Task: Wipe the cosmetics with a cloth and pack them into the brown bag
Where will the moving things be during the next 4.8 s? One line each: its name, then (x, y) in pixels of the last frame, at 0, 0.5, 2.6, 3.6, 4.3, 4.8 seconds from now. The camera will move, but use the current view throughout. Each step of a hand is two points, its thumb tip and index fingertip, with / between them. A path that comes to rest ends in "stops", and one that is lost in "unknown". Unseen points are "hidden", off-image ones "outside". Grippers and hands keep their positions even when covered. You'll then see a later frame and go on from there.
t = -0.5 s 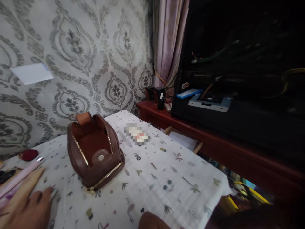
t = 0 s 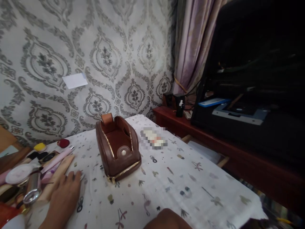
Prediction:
round pink powder jar: (20, 173) (20, 173) (20, 173) (20, 173) (20, 173) (13, 172)

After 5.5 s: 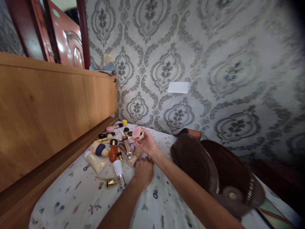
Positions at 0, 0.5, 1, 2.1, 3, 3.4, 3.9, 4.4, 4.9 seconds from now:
round pink powder jar: (138, 134) (166, 174) (172, 179) (169, 174) (168, 180) (165, 177) (169, 182) (168, 178) (165, 176)
small white cloth: hidden (149, 155) (174, 171) (168, 174) (167, 170) (164, 165) (167, 168) (157, 185) (154, 189)
left hand: (148, 165)/(151, 162) (150, 157)/(151, 151) (174, 170)/(178, 167) (165, 177)/(167, 169) (168, 169)/(166, 163) (162, 164)/(160, 163) (169, 168)/(165, 165) (162, 166)/(159, 163) (161, 162)/(160, 166)
right hand: (141, 129)/(136, 132) (174, 166)/(166, 171) (174, 168)/(166, 175) (178, 170)/(166, 172) (176, 178)/(169, 172) (165, 190)/(164, 168) (158, 189)/(166, 170) (160, 188)/(173, 169) (162, 186)/(171, 166)

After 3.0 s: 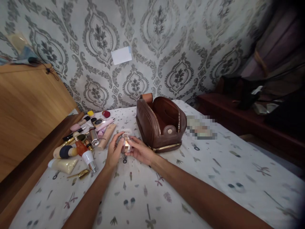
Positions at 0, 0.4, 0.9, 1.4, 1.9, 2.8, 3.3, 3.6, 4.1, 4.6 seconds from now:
round pink powder jar: (126, 144) (124, 144) (128, 146) (129, 143) (127, 143) (131, 142) stops
small white cloth: (124, 137) (120, 135) (123, 136) (122, 153) (120, 157) (126, 141) (134, 135) (128, 141) (126, 143) (122, 140)
left hand: (123, 137)/(124, 132) (116, 135)/(119, 135) (122, 136)/(123, 134) (121, 137)/(122, 135) (118, 134)/(123, 137) (123, 142)/(127, 134) (129, 146)/(135, 139) (129, 143)/(131, 135) (130, 141)/(132, 141) (125, 139)/(122, 135)
right hand: (128, 140)/(127, 138) (123, 153)/(124, 137) (121, 156)/(126, 138) (122, 154)/(131, 134) (125, 152)/(129, 133) (126, 149)/(131, 135) (126, 149)/(131, 139) (125, 151)/(129, 139) (128, 148)/(133, 131) (125, 148)/(132, 134)

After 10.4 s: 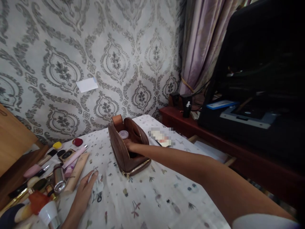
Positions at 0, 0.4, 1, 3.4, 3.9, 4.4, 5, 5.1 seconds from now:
square gold compact with black center: (67, 155) (67, 155) (67, 155) (67, 155) (63, 157) (63, 153) (91, 176) (91, 178)
small white cloth: (98, 183) (96, 183) (92, 183) hidden (94, 172) (86, 172) (76, 179) (73, 181)

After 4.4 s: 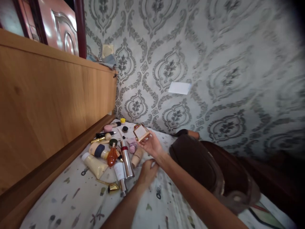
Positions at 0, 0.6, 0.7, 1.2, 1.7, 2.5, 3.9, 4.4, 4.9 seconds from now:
square gold compact with black center: (141, 133) (166, 175) (163, 176) (165, 178) (170, 180) (174, 181) (181, 180) (176, 178) (177, 178)
small white cloth: (153, 164) (153, 166) (153, 167) (156, 177) (154, 178) (170, 177) (169, 177) (162, 174) (179, 196)
right hand: (148, 130)/(140, 134) (172, 179)/(167, 171) (169, 183)/(166, 173) (172, 190)/(166, 176) (180, 189)/(171, 176) (189, 183)/(174, 176) (179, 188)/(179, 173) (188, 180)/(180, 175) (185, 178)/(179, 176)

